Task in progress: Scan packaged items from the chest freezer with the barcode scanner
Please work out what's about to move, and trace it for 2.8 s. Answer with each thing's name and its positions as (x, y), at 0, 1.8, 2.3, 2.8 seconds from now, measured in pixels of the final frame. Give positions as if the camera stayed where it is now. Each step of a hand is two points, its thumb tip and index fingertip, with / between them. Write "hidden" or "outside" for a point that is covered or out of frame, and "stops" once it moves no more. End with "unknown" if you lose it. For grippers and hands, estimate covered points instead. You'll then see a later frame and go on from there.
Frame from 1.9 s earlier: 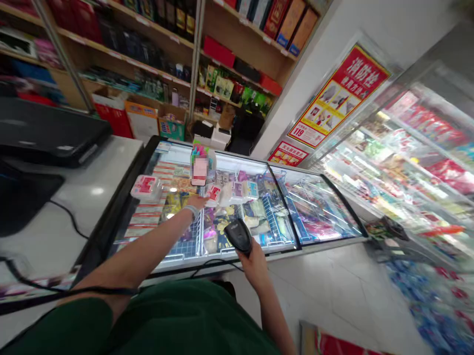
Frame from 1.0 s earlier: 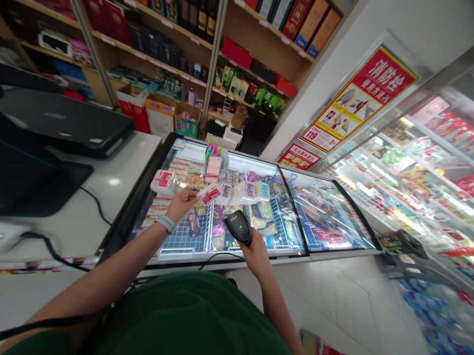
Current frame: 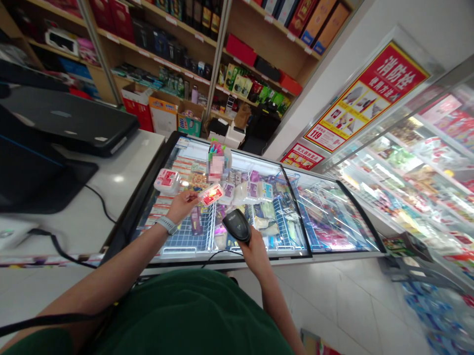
black barcode scanner: (237, 225) (242, 230) (250, 236) (249, 236)
clear plastic box with red label: (212, 194) (167, 179) stops
left hand: (204, 199)/(199, 197) (207, 197)/(200, 200) (228, 194)/(223, 195) (222, 195)/(219, 194)
right hand: (242, 239)/(241, 232) (245, 244)/(245, 239) (253, 252)/(254, 248) (253, 252)/(254, 248)

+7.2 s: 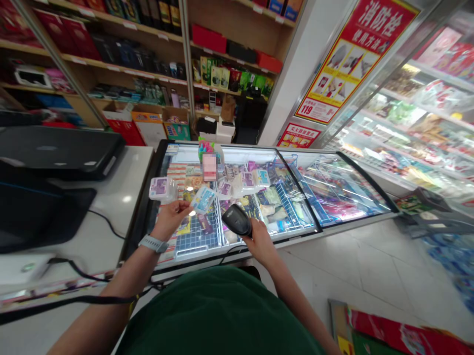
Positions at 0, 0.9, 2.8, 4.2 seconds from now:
black barcode scanner: (237, 220) (234, 220) (242, 224) (248, 225)
clear plastic box with blue label: (203, 199) (203, 201) (161, 185) (163, 183)
left hand: (196, 208)/(191, 207) (197, 210)/(191, 208) (170, 189)/(179, 195) (209, 200)/(204, 200)
right hand: (245, 234)/(244, 227) (243, 234)/(240, 225) (250, 238)/(249, 232) (254, 239)/(254, 233)

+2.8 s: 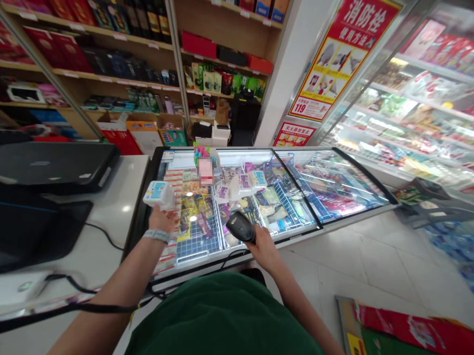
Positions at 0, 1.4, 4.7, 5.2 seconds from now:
black barcode scanner: (241, 227) (247, 227) (254, 232) (256, 230)
clear plastic box with purple label: (221, 192) (214, 198) (171, 217) (171, 217)
left hand: (167, 196)/(177, 201) (206, 204)/(201, 204) (227, 194)/(223, 191) unknown
right hand: (249, 240)/(248, 234) (253, 241)/(253, 234) (259, 245)/(259, 240) (261, 245)/(262, 240)

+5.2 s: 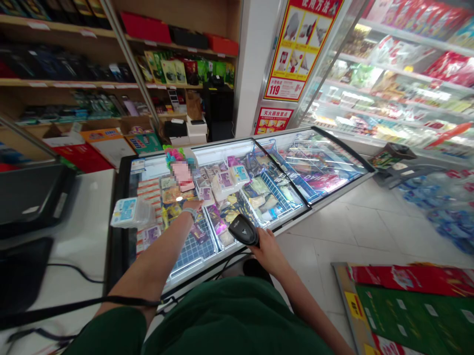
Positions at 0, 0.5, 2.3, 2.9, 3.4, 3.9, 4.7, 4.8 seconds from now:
black barcode scanner: (244, 230) (236, 227) (223, 230) (227, 229) (232, 230) (235, 230) stops
clear plastic box with purple label: (202, 199) (196, 202) (153, 238) (157, 233) (169, 209) (168, 210) (164, 207) (164, 207)
right hand: (251, 244)/(251, 239) (244, 240)/(244, 236) (233, 240)/(232, 237) (237, 241)/(236, 237) (239, 243)/(240, 239) (242, 242)/(243, 238) stops

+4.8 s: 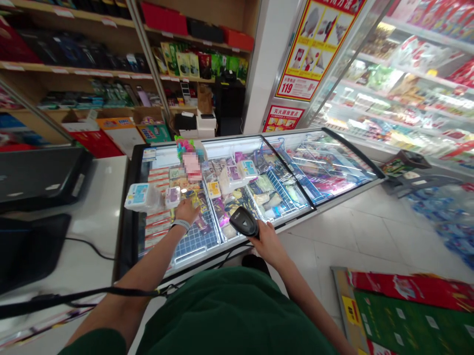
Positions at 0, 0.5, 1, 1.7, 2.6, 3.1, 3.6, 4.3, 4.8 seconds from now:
black barcode scanner: (244, 222) (248, 224) (247, 223) (231, 222) (233, 225) (236, 223) (246, 213) (257, 204) (252, 203)
clear plastic box with yellow label: (214, 188) (214, 188) (207, 193) (198, 204) (177, 198) (171, 192) (177, 193) (177, 193) hidden
clear plastic box with purple label: (234, 173) (234, 173) (234, 173) (234, 173) (234, 173) (234, 173) (234, 173) (234, 173) (220, 179)
left hand: (200, 205)/(192, 198) (221, 195)/(204, 190) (212, 200)/(199, 194) (196, 217)/(186, 205) (184, 207)/(170, 205) (178, 198)/(171, 199) unknown
right hand: (250, 234)/(251, 230) (254, 236)/(255, 232) (254, 235)/(254, 231) (238, 234)/(240, 229) (242, 237)/(241, 233) (244, 237)/(243, 230) (251, 227)/(253, 221) (259, 217)/(262, 213) (258, 217)/(258, 213)

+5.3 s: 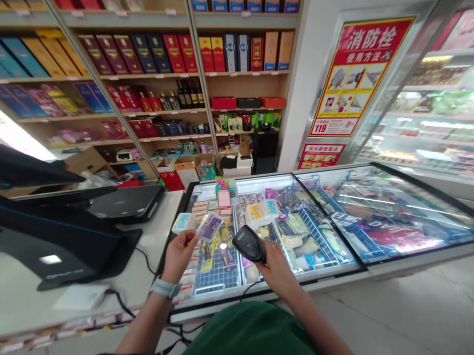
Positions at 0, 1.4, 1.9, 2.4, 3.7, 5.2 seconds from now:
black barcode scanner: (250, 244) (246, 244) (253, 246) (260, 247) stops
clear plastic box with yellow label: (255, 212) (255, 212) (255, 212) (255, 212) (233, 225) (206, 225)

